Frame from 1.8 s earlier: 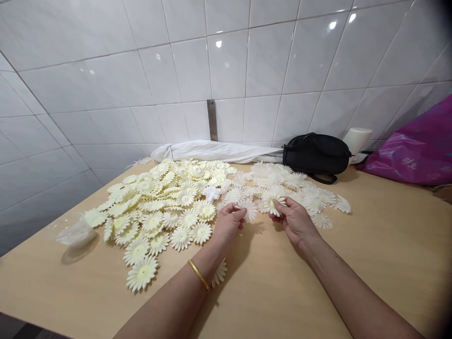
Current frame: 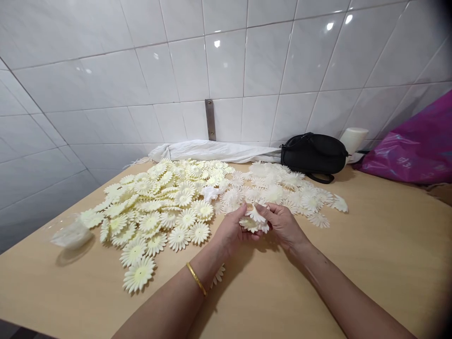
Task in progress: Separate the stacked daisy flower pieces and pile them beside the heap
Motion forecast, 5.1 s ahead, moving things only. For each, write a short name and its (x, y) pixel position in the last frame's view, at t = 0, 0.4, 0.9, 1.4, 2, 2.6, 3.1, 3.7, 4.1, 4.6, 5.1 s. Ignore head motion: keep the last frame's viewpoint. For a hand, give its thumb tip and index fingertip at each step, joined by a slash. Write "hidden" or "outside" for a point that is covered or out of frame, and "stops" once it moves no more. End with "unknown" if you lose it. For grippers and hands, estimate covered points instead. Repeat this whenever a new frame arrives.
stack of cream daisy flower pieces: (254, 220) (250, 213) (247, 212) (248, 215) (249, 217) (252, 222) (252, 225) (252, 223) (251, 224) (243, 226) (246, 225)
left hand: (254, 208)/(259, 214) (247, 206)/(242, 211) (246, 208)/(236, 212) (255, 219)/(247, 207) (257, 216)/(248, 211) (260, 218)/(255, 214) (262, 217)/(256, 223) (262, 217)/(259, 222) (262, 219)/(253, 218) (252, 211)/(247, 216) (254, 212)/(250, 215)
right hand: (258, 206)/(260, 218) (257, 209)/(261, 216) (261, 205)/(264, 212) (253, 212)/(255, 215) (258, 208)/(260, 211) (273, 197)/(277, 207) (256, 208)/(259, 223) (258, 207)/(256, 216) (257, 212)/(261, 219) (269, 199)/(277, 212) (265, 202)/(270, 211)

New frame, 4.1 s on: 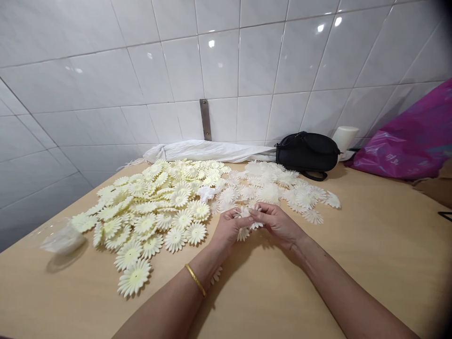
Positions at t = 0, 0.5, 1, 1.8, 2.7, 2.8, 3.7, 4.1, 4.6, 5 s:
stack of cream daisy flower pieces: (246, 222) (239, 224) (242, 223) (244, 223) (237, 211) (238, 211) (245, 211) (265, 205) stops
left hand: (258, 217)/(249, 216) (247, 209)/(243, 215) (249, 210)/(246, 213) (247, 211)/(244, 207) (237, 203)/(241, 202) (238, 203)/(243, 202) (251, 207)/(249, 206) (250, 207)/(246, 214) (249, 209)/(247, 213) (248, 207)/(241, 214)
right hand: (252, 210)/(257, 217) (265, 197)/(273, 209) (260, 200)/(266, 208) (260, 200)/(264, 212) (244, 217)/(245, 210) (242, 219)/(241, 209) (258, 201)/(255, 213) (266, 194)/(274, 208) (268, 194)/(274, 206) (268, 202)/(271, 198)

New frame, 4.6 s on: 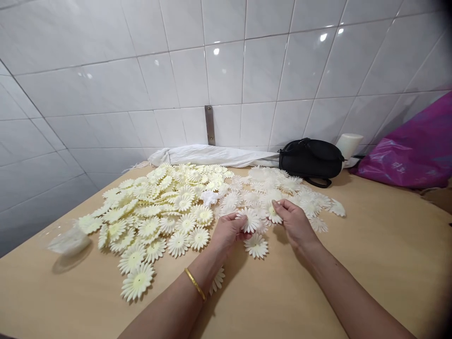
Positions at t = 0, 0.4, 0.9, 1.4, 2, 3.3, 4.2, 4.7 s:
stack of cream daisy flower pieces: (273, 211) (270, 211) (271, 214) (273, 217) (270, 213) (261, 224) (255, 224) (271, 210)
left hand: (253, 214)/(250, 219) (251, 213)/(244, 219) (250, 209)/(244, 228) (253, 213)/(250, 224) (258, 222)/(251, 224) (256, 213)/(254, 233) (257, 218)/(251, 224) (256, 212)/(248, 219)
right hand: (271, 200)/(278, 212) (272, 207)/(274, 203) (269, 210)/(271, 206) (266, 203)/(263, 204) (268, 199)/(275, 214) (262, 208)/(266, 217) (255, 218)/(258, 222) (269, 201)/(275, 212)

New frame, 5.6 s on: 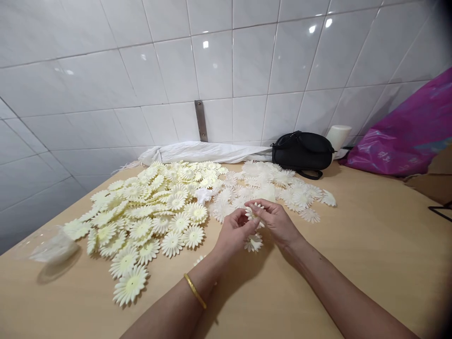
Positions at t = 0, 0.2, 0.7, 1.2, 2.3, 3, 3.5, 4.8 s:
stack of cream daisy flower pieces: (254, 216) (251, 216) (245, 214) (243, 219) (226, 203) (248, 220) stops
left hand: (261, 218)/(258, 216) (258, 217)/(254, 219) (251, 213)/(245, 215) (248, 208)/(245, 219) (230, 199)/(226, 205) (252, 218)/(247, 219) (248, 216)/(245, 221) (253, 214)/(251, 216)
right hand: (252, 204)/(247, 206) (250, 206)/(244, 207) (250, 207)/(253, 214) (247, 210)/(250, 216) (239, 231)/(234, 215) (248, 209)/(243, 211) (250, 208)/(259, 222) (248, 208)/(258, 221)

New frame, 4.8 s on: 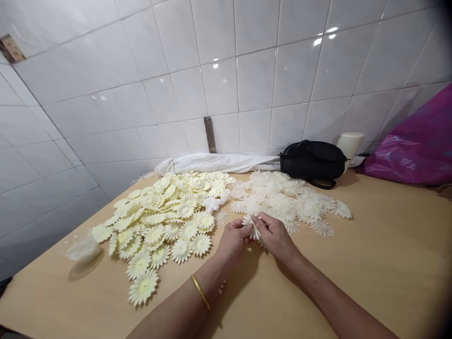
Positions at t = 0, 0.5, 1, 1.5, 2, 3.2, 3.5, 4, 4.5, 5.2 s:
stack of cream daisy flower pieces: (252, 226) (248, 219) (252, 216) (256, 221) (252, 228) (251, 220) (250, 220) (249, 225) (247, 228) (249, 230)
left hand: (258, 223)/(256, 225) (249, 216)/(245, 228) (247, 217)/(243, 224) (250, 221)/(244, 231) (250, 220)/(245, 225) (240, 219)/(238, 211) (239, 212)/(243, 214) (252, 222)/(247, 226) (252, 221)/(253, 222) (255, 225)/(247, 230)
right hand: (253, 217)/(263, 231) (248, 224)/(253, 230) (259, 212)/(261, 217) (259, 210)/(262, 219) (250, 223)/(251, 228) (254, 219)/(261, 226) (254, 218)/(257, 227) (254, 217)/(256, 227) (253, 217)/(257, 226) (256, 217)/(254, 217)

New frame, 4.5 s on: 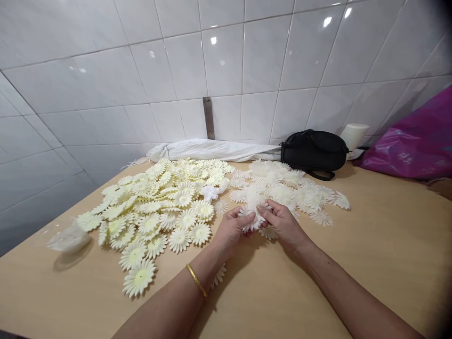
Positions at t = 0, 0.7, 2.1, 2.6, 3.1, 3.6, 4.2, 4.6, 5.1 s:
stack of cream daisy flower pieces: (251, 218) (253, 220) (254, 230) hidden hidden hidden hidden hidden hidden
pile of thin white flower pieces: (282, 188) (282, 188) (282, 188) (291, 187) (297, 186) (297, 188) (291, 189) stops
left hand: (257, 211)/(256, 211) (259, 216)/(250, 220) (255, 217)/(254, 220) (270, 226)/(270, 222) (280, 195)/(264, 185) (243, 213)/(234, 207) (213, 202)/(216, 208) (199, 254)/(203, 249) (94, 228)/(83, 229)
right hand: (257, 207)/(260, 216) (261, 207)/(257, 207) (281, 197)/(283, 189) (277, 204)/(282, 194) (286, 194)/(293, 183) (279, 196)/(282, 194) (282, 196)/(284, 191) (281, 196)/(282, 193) (279, 197)/(280, 195)

